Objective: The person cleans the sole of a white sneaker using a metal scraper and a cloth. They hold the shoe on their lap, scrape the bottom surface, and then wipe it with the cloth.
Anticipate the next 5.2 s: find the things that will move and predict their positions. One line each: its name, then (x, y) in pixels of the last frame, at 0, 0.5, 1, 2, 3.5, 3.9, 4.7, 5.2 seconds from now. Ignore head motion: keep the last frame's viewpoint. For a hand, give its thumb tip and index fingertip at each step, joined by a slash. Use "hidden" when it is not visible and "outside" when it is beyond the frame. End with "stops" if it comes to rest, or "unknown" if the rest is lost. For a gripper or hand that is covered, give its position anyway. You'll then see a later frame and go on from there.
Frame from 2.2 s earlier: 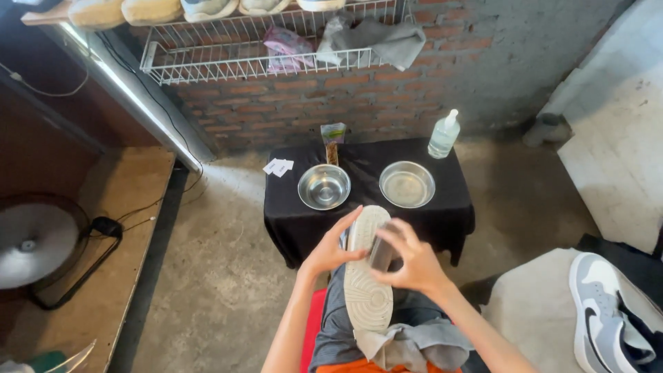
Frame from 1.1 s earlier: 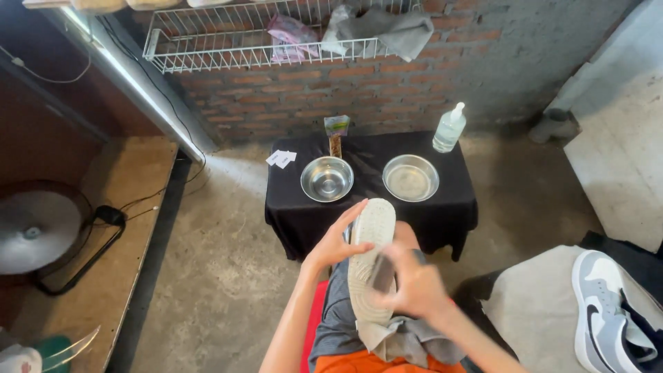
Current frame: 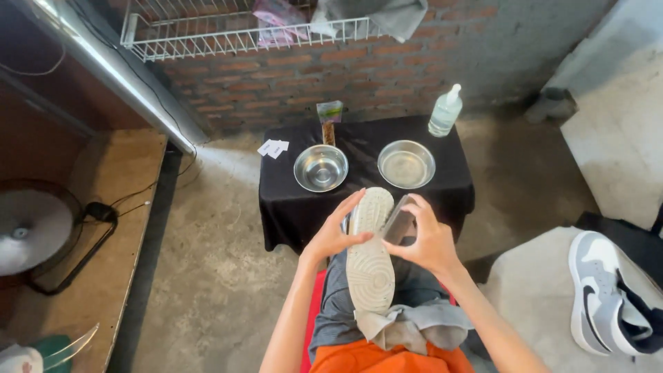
rectangular scraper brush: (398, 221) (387, 261) (405, 197) (455, 168) stops
light grey cloth: (414, 325) (414, 325) (414, 325) (414, 325) (418, 276) (387, 265) (378, 239) (397, 236)
left hand: (373, 240)/(364, 190) (372, 238)/(364, 189) (369, 236)/(362, 192) (362, 235)/(351, 190) (361, 232)/(344, 188) (363, 232)/(344, 190) (371, 267)/(348, 203) (376, 268)/(352, 203)
right hand: (380, 245)/(403, 208) (384, 287)/(380, 250) (390, 217)/(412, 179) (439, 184)/(483, 167) (411, 259)/(407, 253) (380, 289)/(378, 267) (374, 264)/(379, 257) (390, 259)/(388, 248)

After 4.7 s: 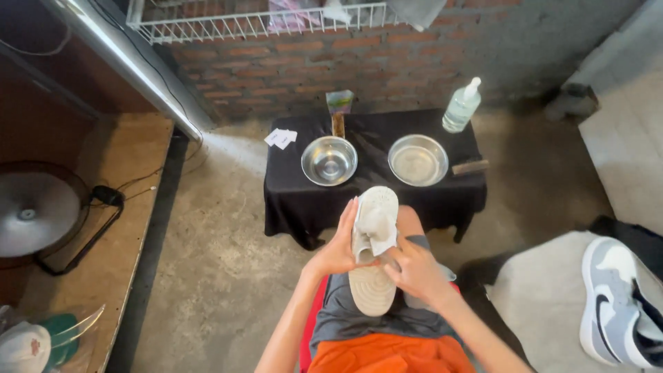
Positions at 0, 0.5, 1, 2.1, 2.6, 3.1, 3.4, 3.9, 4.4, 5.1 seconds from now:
light grey cloth: (385, 236) (405, 234) (408, 230) (405, 180) (393, 267) (394, 212) (396, 259) (398, 243) (395, 216) (414, 248)
left hand: (379, 266)/(357, 199) (384, 267)/(361, 199) (379, 268)/(358, 202) (378, 262)/(350, 203) (368, 262)/(342, 205) (376, 262)/(354, 203) stops
right hand: (381, 262)/(387, 255) (398, 258)/(397, 247) (400, 251)/(406, 228) (396, 180)/(416, 182) (389, 289)/(393, 268) (378, 224)/(388, 198) (390, 275)/(398, 250) (382, 261)/(382, 224) (377, 224)/(384, 195) (379, 242)/(381, 210)

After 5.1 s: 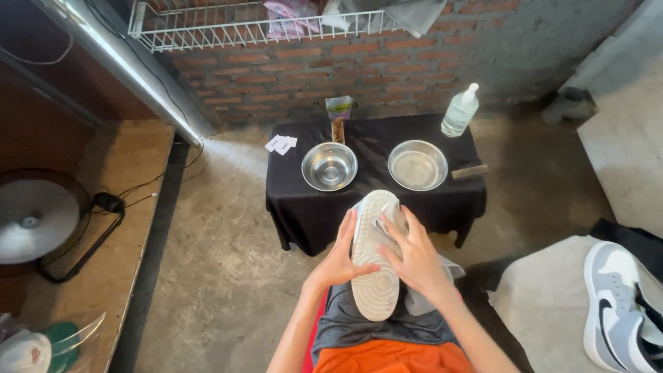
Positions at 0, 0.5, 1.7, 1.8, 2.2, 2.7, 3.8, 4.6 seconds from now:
light grey cloth: (414, 254) (416, 269) (417, 250) (406, 237) (424, 249) (422, 261) (409, 241) (423, 255)
left hand: (378, 270)/(353, 211) (379, 269)/(353, 210) (381, 272)/(354, 212) (381, 271)/(356, 213) (378, 270)/(351, 211) (377, 268)/(347, 210) (381, 273)/(350, 209) (375, 264)/(340, 209)
right hand: (379, 248)/(381, 215) (410, 270)/(408, 266) (407, 256)/(403, 231) (402, 242)/(380, 224) (428, 259)/(407, 237) (426, 272)/(407, 249) (388, 244)/(382, 226) (381, 268)/(369, 252)

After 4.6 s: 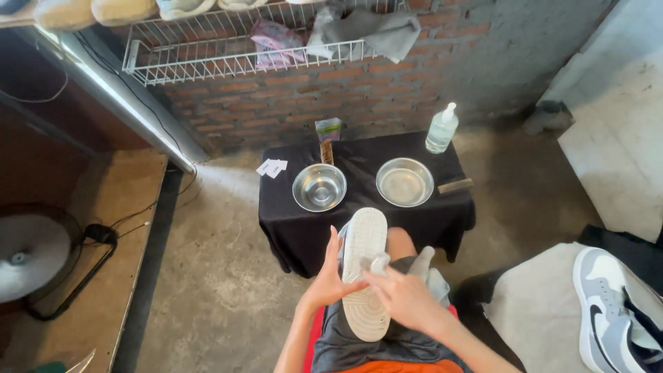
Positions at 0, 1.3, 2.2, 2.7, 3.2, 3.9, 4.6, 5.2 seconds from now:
light grey cloth: (414, 271) (387, 260) (401, 241) (406, 244) (401, 248) (427, 316) (427, 315) (439, 330)
left hand: (367, 283)/(331, 229) (372, 288)/(336, 227) (374, 286)/(334, 226) (376, 285)/(335, 225) (372, 288)/(332, 225) (370, 273)/(334, 227) (365, 269)/(333, 228) (360, 264)/(331, 228)
right hand: (373, 287)/(361, 271) (380, 269)/(362, 250) (381, 241)/(376, 213) (390, 219)/(385, 194) (402, 239)/(395, 214) (424, 348)/(393, 334) (423, 349)/(378, 324) (345, 327)/(394, 272)

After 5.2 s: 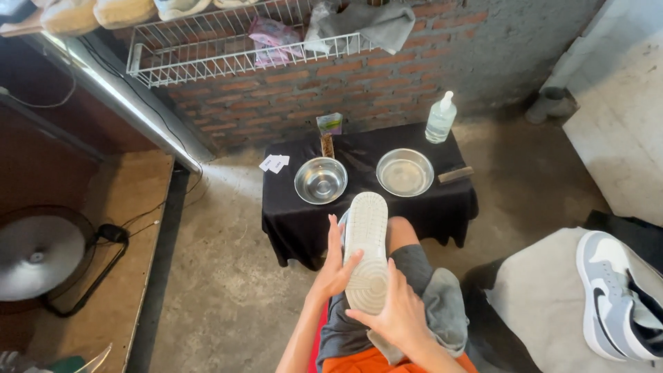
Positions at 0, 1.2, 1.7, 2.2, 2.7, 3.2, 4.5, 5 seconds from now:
white and grey sneaker: (366, 255) (364, 220) (360, 257) (362, 248) (362, 231) (354, 217) (365, 212) (355, 215)
rectangular scraper brush: (455, 175) (455, 175) (455, 175) (455, 175) (455, 175) (455, 175) (400, 167) (406, 162)
light grey cloth: (439, 314) (428, 310) (426, 284) stops
left hand: (360, 251)/(331, 218) (373, 339)/(407, 321) (348, 186)/(370, 174) (358, 201)/(367, 182) (332, 177)/(344, 163) (335, 169)/(336, 151) (348, 168)/(347, 147) (337, 163)/(337, 146)
right hand: (347, 313)/(394, 259) (426, 244)/(379, 193) (407, 233)/(350, 253) (399, 225)/(342, 238) (376, 239)/(380, 211) (388, 215)/(382, 190) (392, 183)/(403, 152) (392, 169)/(415, 145)

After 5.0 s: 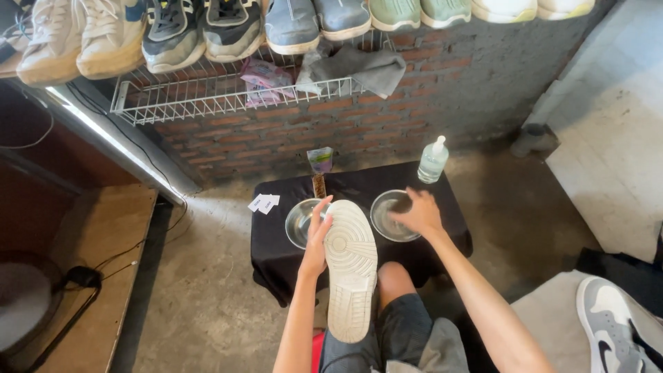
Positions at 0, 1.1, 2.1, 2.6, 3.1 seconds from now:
white and grey sneaker: (350, 270) (356, 279) (359, 282) (363, 287) (365, 288)
rectangular scraper brush: (400, 208) (407, 212) (369, 245) stops
left hand: (331, 216)/(331, 196) (335, 224)/(341, 211) (354, 268)/(346, 219) (356, 276)/(350, 220) (359, 274)/(351, 216)
right hand: (386, 215)/(408, 189) (391, 215)/(416, 201) (355, 262)/(371, 221) (349, 264)/(358, 221) (350, 258)/(360, 220)

